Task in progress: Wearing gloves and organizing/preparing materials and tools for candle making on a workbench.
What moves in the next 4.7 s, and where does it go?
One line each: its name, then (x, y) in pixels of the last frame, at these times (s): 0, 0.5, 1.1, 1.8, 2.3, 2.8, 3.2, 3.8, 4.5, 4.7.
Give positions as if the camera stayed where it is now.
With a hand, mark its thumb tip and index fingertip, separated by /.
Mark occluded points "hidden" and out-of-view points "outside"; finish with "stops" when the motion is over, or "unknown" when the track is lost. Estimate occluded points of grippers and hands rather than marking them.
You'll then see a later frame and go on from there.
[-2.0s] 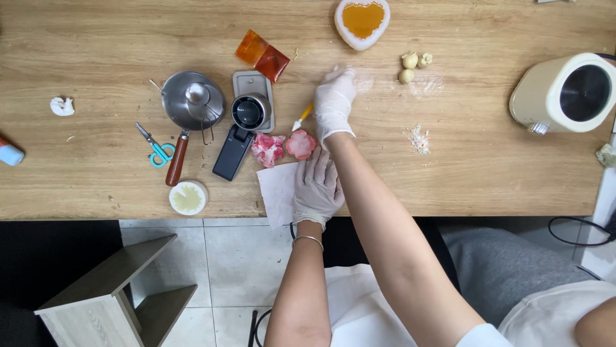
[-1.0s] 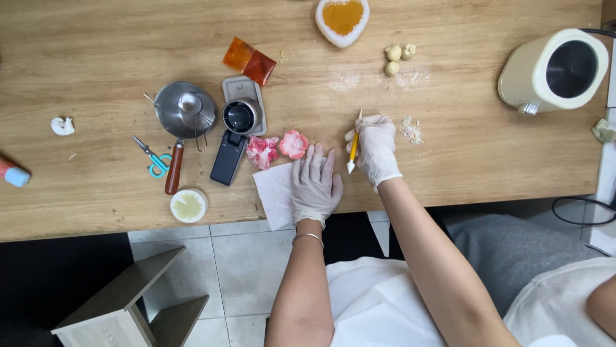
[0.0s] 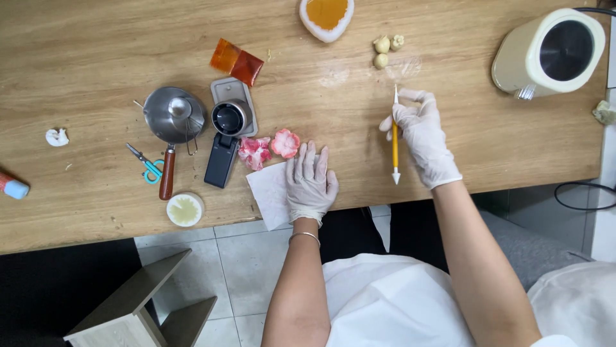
yellow sculpting tool with white tips: (396, 137) (422, 85) (423, 74) (423, 86) (416, 70) (420, 72) (448, 92) (456, 115) (452, 153) (446, 166)
right hand: (396, 107)/(400, 96) (390, 78)/(397, 77) (393, 63)/(400, 63) (388, 91)/(396, 88) (382, 69)/(384, 67) (399, 83)/(399, 82) (416, 99)/(419, 97) (430, 108)/(432, 111) (439, 121)/(446, 137) (433, 135)/(436, 150)

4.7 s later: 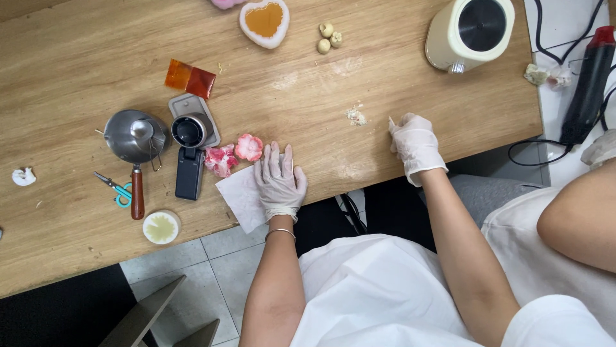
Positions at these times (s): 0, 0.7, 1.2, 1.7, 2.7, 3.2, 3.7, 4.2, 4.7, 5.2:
yellow sculpting tool with white tips: (404, 147) (406, 152) (385, 140) (394, 147) (377, 161) (370, 158) (379, 159) (332, 158) (360, 173) (381, 149)
right hand: (386, 121)/(393, 135) (389, 124)/(394, 137) (371, 113)/(376, 127) (381, 139)/(385, 140) (364, 152)/(364, 153) (356, 143)/(363, 149) (356, 141)/(372, 148) (323, 152)/(322, 146) (345, 167)/(347, 161) (368, 139)/(369, 133)

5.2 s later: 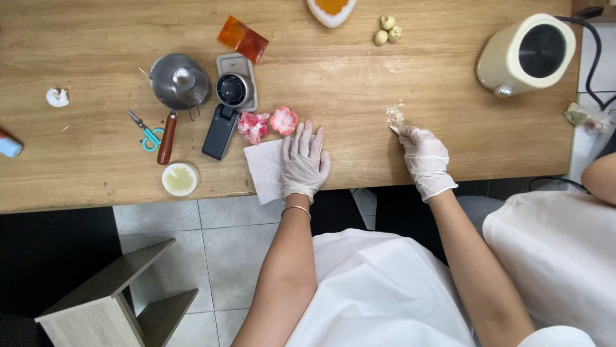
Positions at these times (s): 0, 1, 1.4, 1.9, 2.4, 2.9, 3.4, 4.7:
yellow sculpting tool with white tips: (412, 149) (435, 155) (434, 137) (436, 141) (433, 148) stops
left hand: (324, 152)/(321, 129) (323, 152)/(319, 126) (322, 150)/(319, 126) (328, 153)/(320, 126) (325, 141)/(319, 120) (316, 152)/(303, 124) (272, 190)/(251, 168) (276, 170)/(259, 151)
right hand: (401, 137)/(403, 132) (424, 130)/(431, 138) (427, 118)/(432, 121) (431, 126)/(434, 123) (420, 135)/(420, 118) (434, 122)/(420, 113) (410, 136)/(409, 137) (427, 151)/(431, 137)

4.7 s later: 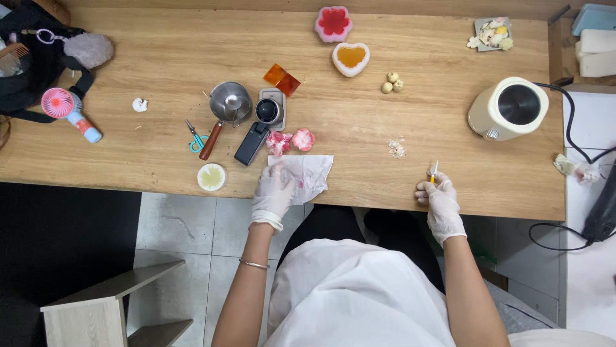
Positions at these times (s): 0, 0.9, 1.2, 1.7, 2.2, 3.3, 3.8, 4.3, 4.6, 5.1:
yellow sculpting tool with white tips: (431, 185) (431, 191) (429, 197) (432, 194) (432, 194) (430, 184) (429, 188) (428, 194) (430, 185) (435, 169)
dark gray handheld fan: (260, 130) (260, 130) (260, 130) (260, 130) (260, 130) (260, 130) (260, 130) (255, 130) (255, 130) (246, 181)
left hand: (293, 180)/(282, 163) (302, 79)/(299, 72) (301, 71)/(301, 73) (262, 51)/(256, 42) (254, 59)/(248, 36) (369, 122)/(365, 121) (346, 141)/(341, 114) (257, 149)/(239, 131) (260, 151)/(242, 141) (264, 196)/(261, 187)
right hand: (424, 183)/(428, 173) (427, 176)/(427, 168) (425, 179)/(424, 173) (426, 177)/(427, 170) (428, 174)/(427, 172) (426, 167)/(424, 164) (426, 170)/(425, 165) (425, 177)/(423, 173) (424, 175)/(425, 168) (430, 169)/(439, 155)

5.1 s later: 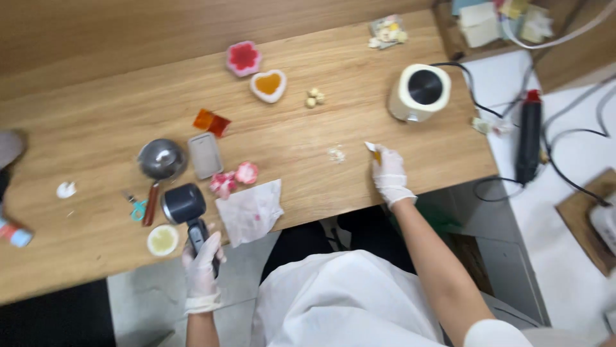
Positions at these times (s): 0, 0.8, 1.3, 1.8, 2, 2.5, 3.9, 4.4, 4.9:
yellow sculpting tool with white tips: (379, 161) (390, 162) (390, 162) (390, 162) (390, 162) (392, 158) (385, 155) (274, 199) (238, 191)
white paper tissue: (250, 212) (250, 212) (250, 212) (250, 212) (250, 212) (250, 212) (257, 206) (240, 244) (222, 254)
dark gray handheld fan: (195, 227) (303, 180) (300, 167) (280, 158) (286, 150) (295, 146) (292, 139) stops
left hand: (216, 237)/(213, 228) (311, 195)/(307, 193) (312, 184)/(296, 179) (295, 173)/(277, 167) (299, 166)/(276, 157) (311, 167)/(284, 159) (272, 233)/(255, 218) (228, 254)/(234, 254) (209, 274)/(215, 266)
right hand: (374, 161)/(378, 147) (446, 134)/(443, 134) (420, 144)/(423, 148) (397, 166)/(399, 167) (391, 168)/(399, 162) (390, 164)/(398, 159) (379, 160)/(389, 160) (272, 204)/(275, 197) (235, 197)/(226, 173)

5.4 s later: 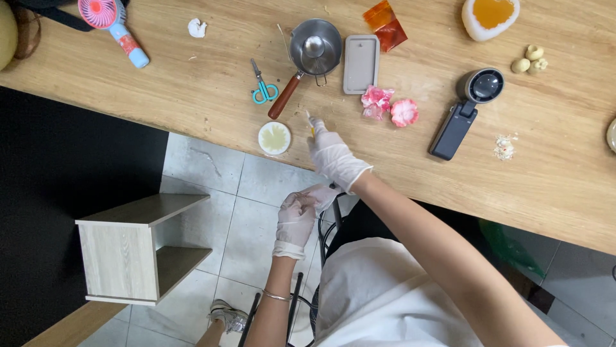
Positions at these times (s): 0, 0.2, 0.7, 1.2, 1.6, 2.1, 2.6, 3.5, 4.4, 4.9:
yellow sculpting tool with white tips: (318, 138) (329, 135) (316, 127) (368, 155) (345, 143) (353, 143) (401, 158) (389, 155) (413, 163) (427, 168)
white paper tissue: (321, 198) (317, 198) (327, 197) (330, 198) (325, 201) (336, 201) (347, 205) (340, 230) (442, 165) (470, 134)
left hand: (309, 207)/(314, 202) (304, 207)/(311, 203) (317, 205)/(321, 202) (314, 204)/(322, 201) (310, 207)/(316, 206) (319, 207)/(324, 203) (322, 209)/(330, 208) (324, 201)/(321, 219) (446, 127)/(426, 116) (497, 109)/(468, 103)
right hand: (310, 138)/(315, 120) (322, 115)/(317, 140) (308, 127)/(313, 106) (364, 140)/(360, 159) (335, 128)/(339, 138) (343, 141)/(349, 126) (385, 154)/(389, 144) (376, 142)/(377, 139) (397, 165)/(397, 162) (410, 171)/(415, 153)

